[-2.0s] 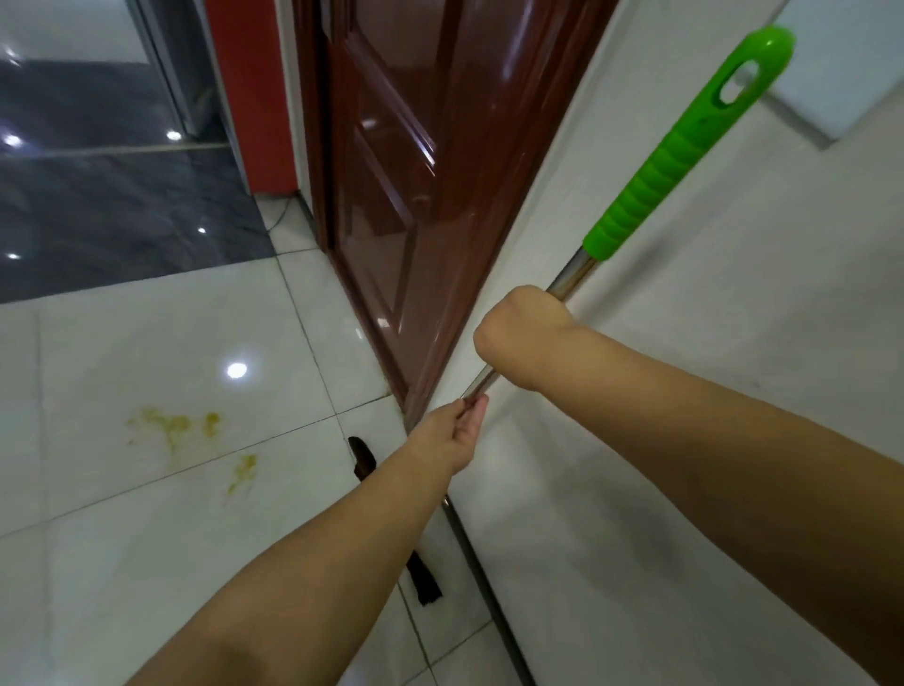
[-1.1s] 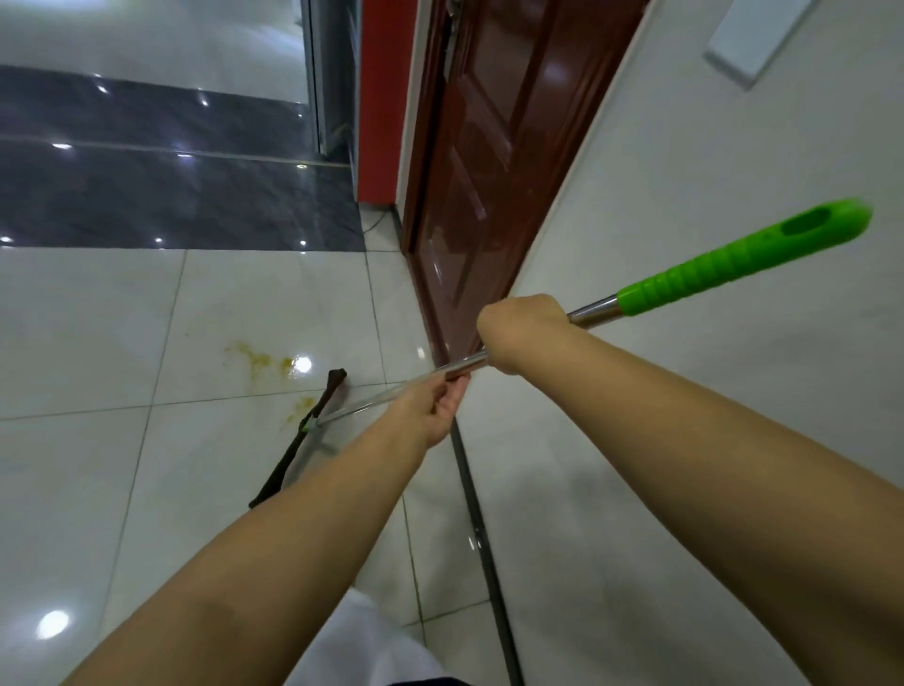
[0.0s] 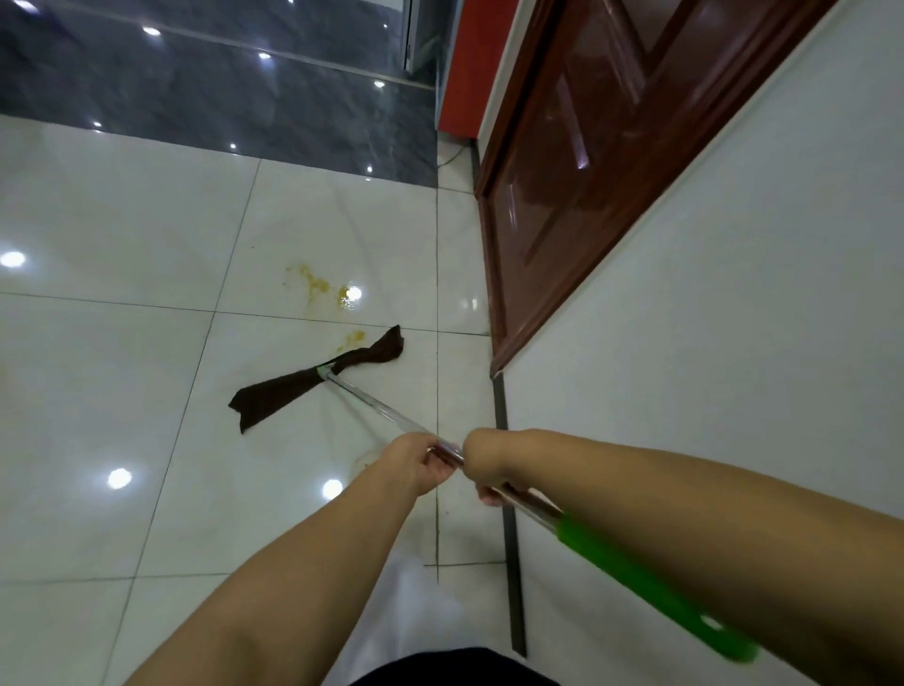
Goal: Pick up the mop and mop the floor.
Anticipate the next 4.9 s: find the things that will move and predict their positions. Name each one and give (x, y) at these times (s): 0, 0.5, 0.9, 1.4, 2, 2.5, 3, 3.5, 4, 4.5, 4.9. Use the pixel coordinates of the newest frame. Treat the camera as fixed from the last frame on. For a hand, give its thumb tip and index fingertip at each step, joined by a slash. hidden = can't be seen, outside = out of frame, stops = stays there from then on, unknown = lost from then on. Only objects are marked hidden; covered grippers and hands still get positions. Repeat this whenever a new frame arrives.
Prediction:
mop with green grip and brown cloth head: (441, 447) (364, 315) (332, 243) (355, 239) (464, 279) (513, 260) (520, 289) (489, 250) (424, 188) (396, 177) (443, 149)
left hand: (445, 449)/(450, 443) (367, 318)/(373, 316) (333, 248)/(340, 246) (352, 239)/(362, 242) (457, 283)/(467, 279) (503, 265)/(512, 262) (502, 290)/(515, 290) (469, 250)/(484, 247) (408, 194)/(419, 190) (378, 183)/(388, 178) (425, 160)/(440, 152)
right hand: (474, 475)/(473, 485) (372, 317)/(368, 315) (334, 242)/(331, 245) (361, 246)/(360, 241) (483, 291)/(463, 297) (531, 270)/(534, 260) (547, 281)/(524, 280) (519, 243)/(496, 242) (447, 172)/(428, 176) (415, 162)/(401, 166) (469, 128)/(452, 139)

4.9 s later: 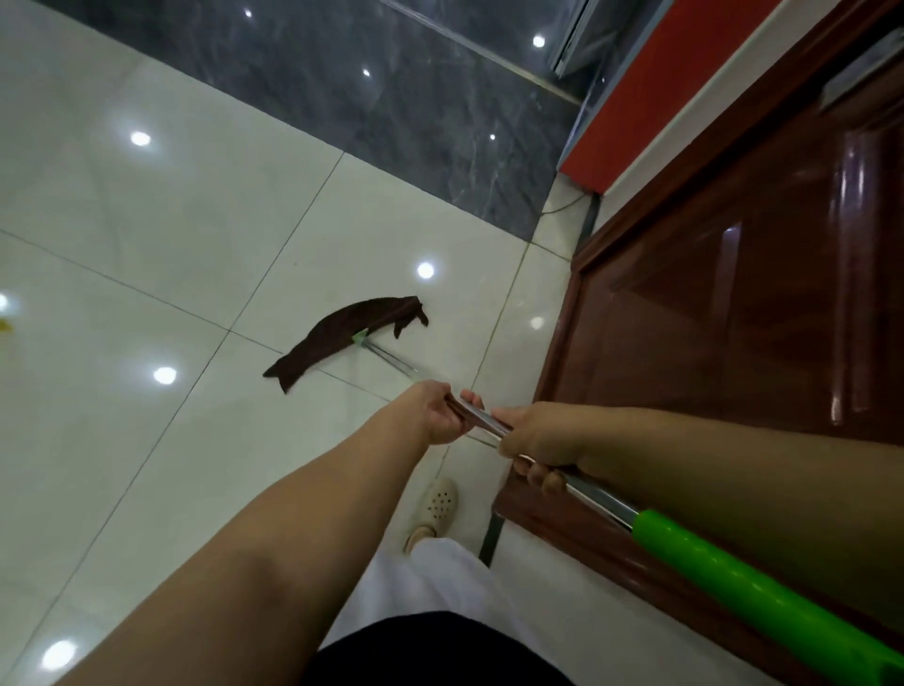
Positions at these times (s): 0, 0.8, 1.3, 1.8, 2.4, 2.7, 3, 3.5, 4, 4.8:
mop with green grip and brown cloth head: (469, 412) (434, 296) (380, 201) (465, 130) (522, 79) (495, 76) (432, 56) (389, 47) (437, 2) outside
left hand: (449, 387)/(471, 393) (408, 290)/(424, 283) (357, 210)/(371, 200) (438, 154)/(446, 138) (490, 112)/(493, 99) (462, 105)/(468, 92) (408, 86)/(409, 73) (372, 80)/(369, 67) (419, 43)/(418, 31) outside
right hand: (503, 442)/(484, 414) (475, 310)/(447, 311) (409, 193)/(399, 205) (499, 107)/(486, 116) (557, 47)/(535, 36) (529, 40)/(506, 56) (461, 17)/(437, 38) (413, 6)/(392, 26) outside outside

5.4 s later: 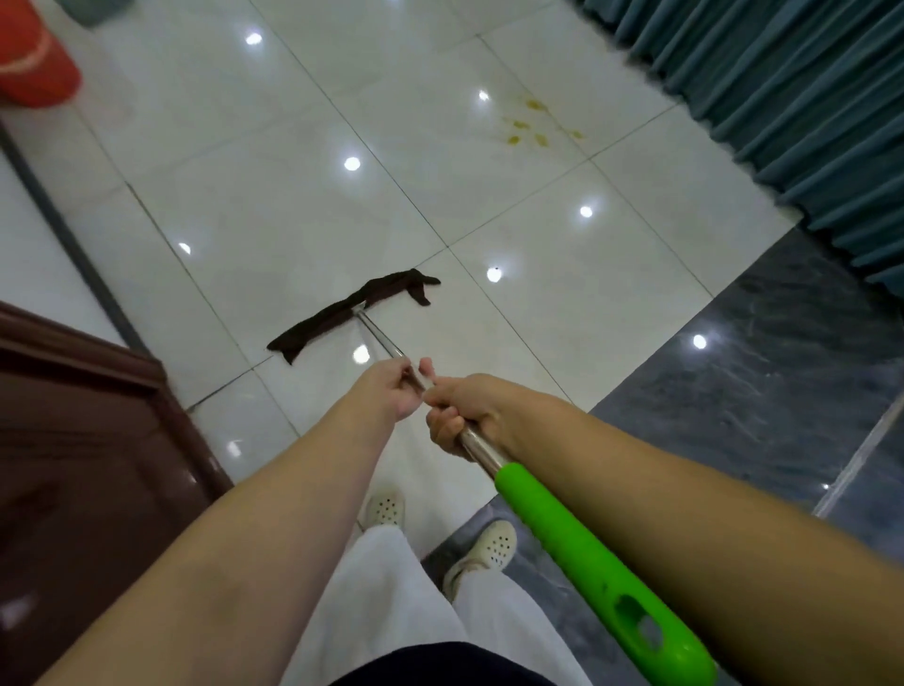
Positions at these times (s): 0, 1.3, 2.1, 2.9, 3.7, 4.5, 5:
mop with green grip and brown cloth head: (418, 380) (581, 345) (657, 198) (661, 15) outside outside outside
left hand: (414, 368)/(420, 365) (574, 335)/(572, 345) (636, 204)/(629, 218) (644, 33)/(636, 53) (711, 4)/(702, 24) outside outside
right hand: (427, 402)/(419, 380) (587, 359)/(606, 345) (675, 197)/(694, 178) outside outside outside outside

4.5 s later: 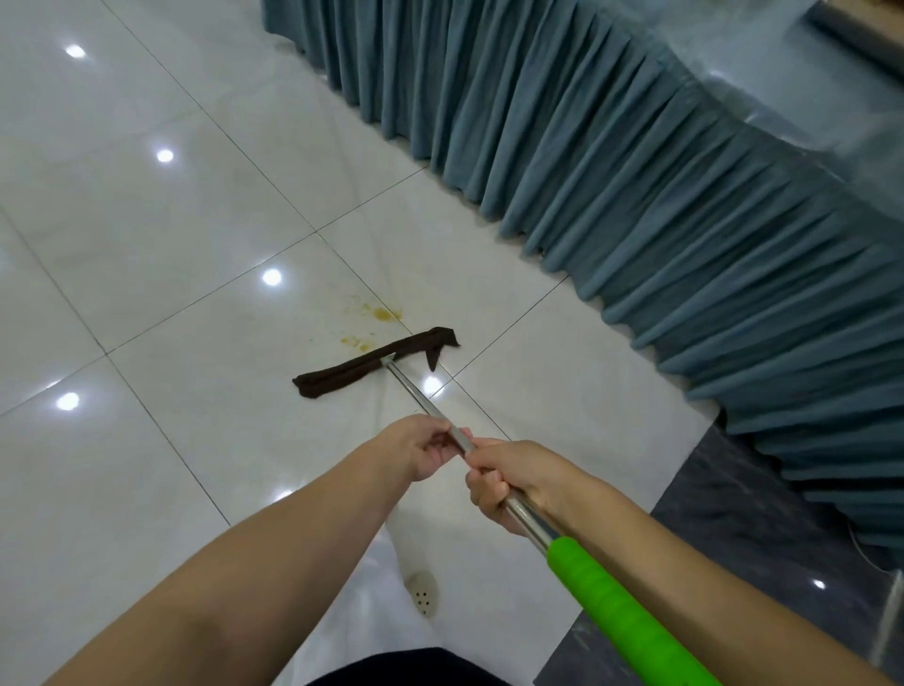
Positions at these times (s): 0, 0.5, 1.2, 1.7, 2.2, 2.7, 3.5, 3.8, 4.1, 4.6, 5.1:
mop with green grip and brown cloth head: (459, 440) (413, 305) (452, 289) (570, 376) (571, 465) (637, 554) (684, 445) (667, 387) (694, 383) (638, 316) (510, 220)
left hand: (445, 430)/(454, 431) (404, 304)/(410, 302) (438, 287)/(444, 293) (547, 373)/(562, 374) (547, 456)/(562, 456) (602, 531)/(619, 536) (656, 437)/(659, 438) (632, 387)/(647, 386) (655, 381)/(668, 381) (605, 320)/(618, 316) (486, 234)/(496, 227)
right hand: (466, 462)/(458, 432) (420, 315)/(408, 297) (458, 291)/(461, 267) (592, 391)/(578, 365) (593, 495)/(585, 463) (662, 588)/(668, 569) (712, 473)/(730, 456) (693, 406)/(698, 387) (727, 397)/(733, 376) (669, 327)/(678, 310) (533, 222)/(529, 206)

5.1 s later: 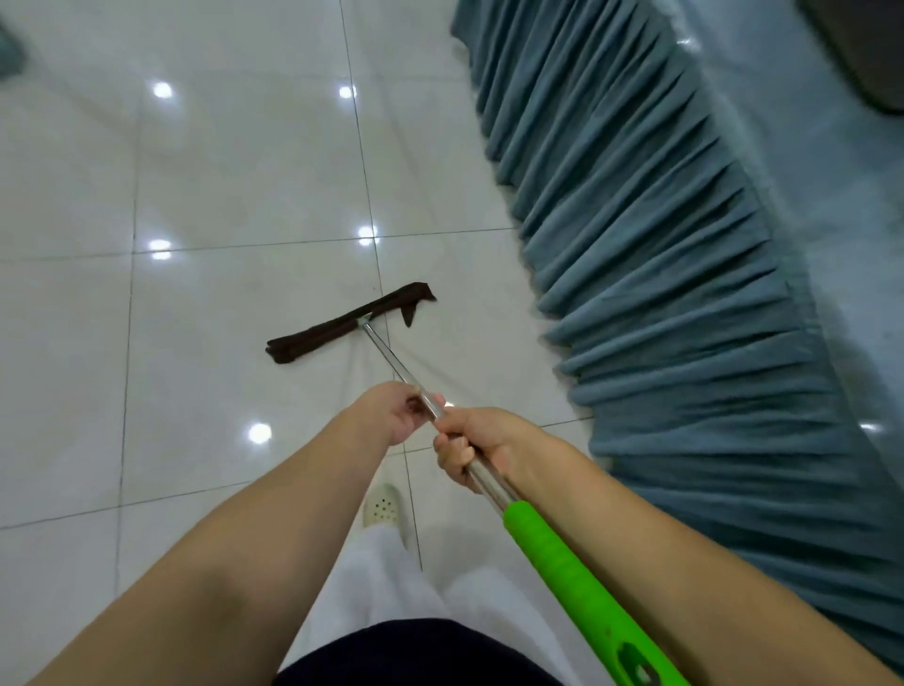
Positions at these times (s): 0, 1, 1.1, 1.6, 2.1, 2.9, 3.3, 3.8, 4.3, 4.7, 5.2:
mop with green grip and brown cloth head: (431, 406) (445, 186) (461, 178) (551, 148) (451, 129) (204, 98) (204, 108) (323, 75) (359, 10) (226, 22) outside
left hand: (415, 394)/(425, 396) (428, 198)/(442, 188) (439, 193)/(454, 183) (526, 166)/(539, 156) (435, 146)/(444, 137) (195, 118)/(202, 104) (194, 129)/(203, 118) (309, 103)/(317, 92) (348, 42)/(357, 27) (224, 57)/(231, 41) (19, 62)/outside
right hand: (438, 436)/(440, 417) (459, 193)/(452, 171) (477, 182)/(475, 159) (577, 138)/(560, 130) (471, 117)/(443, 121) (209, 78)/(186, 87) (206, 82)/(183, 91) (336, 52)/(314, 53) outside outside outside

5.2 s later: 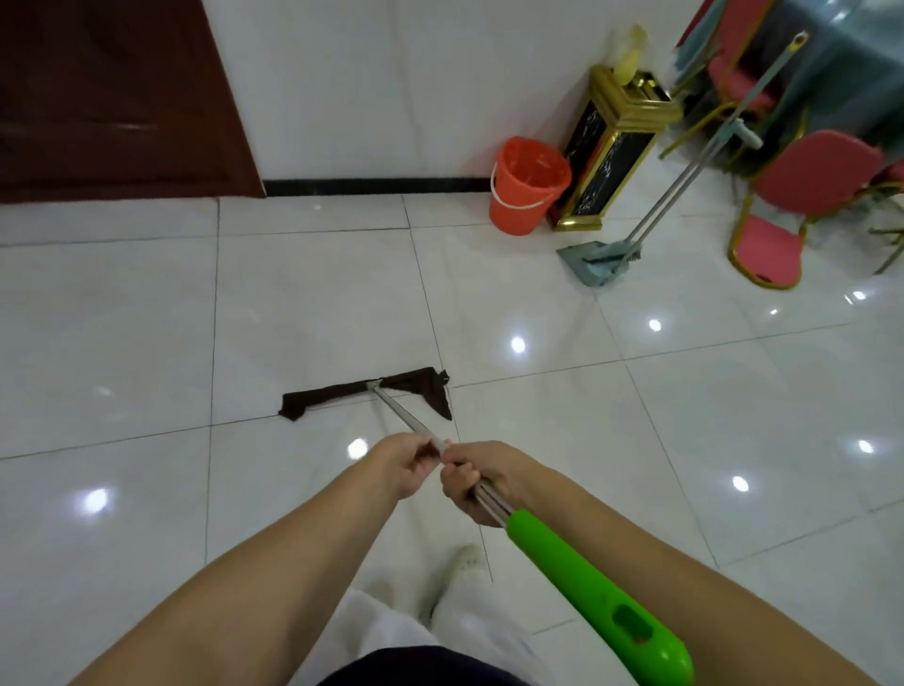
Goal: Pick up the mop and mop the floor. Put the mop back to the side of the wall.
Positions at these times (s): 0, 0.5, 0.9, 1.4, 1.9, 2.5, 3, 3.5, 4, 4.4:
mop with green grip and brown cloth head: (439, 447) (439, 277) (422, 181) (351, 89) (332, 32) outside outside outside outside outside
left hand: (430, 448)/(439, 444) (433, 291)/(439, 285) (421, 196)/(427, 190) (357, 113)/(362, 109) (332, 45)/(340, 54) outside outside outside outside outside
right hand: (437, 465)/(452, 456) (439, 287)/(448, 280) (426, 185)/(428, 176) (351, 82)/(351, 70) (344, 25)/(338, 8) outside outside outside outside outside

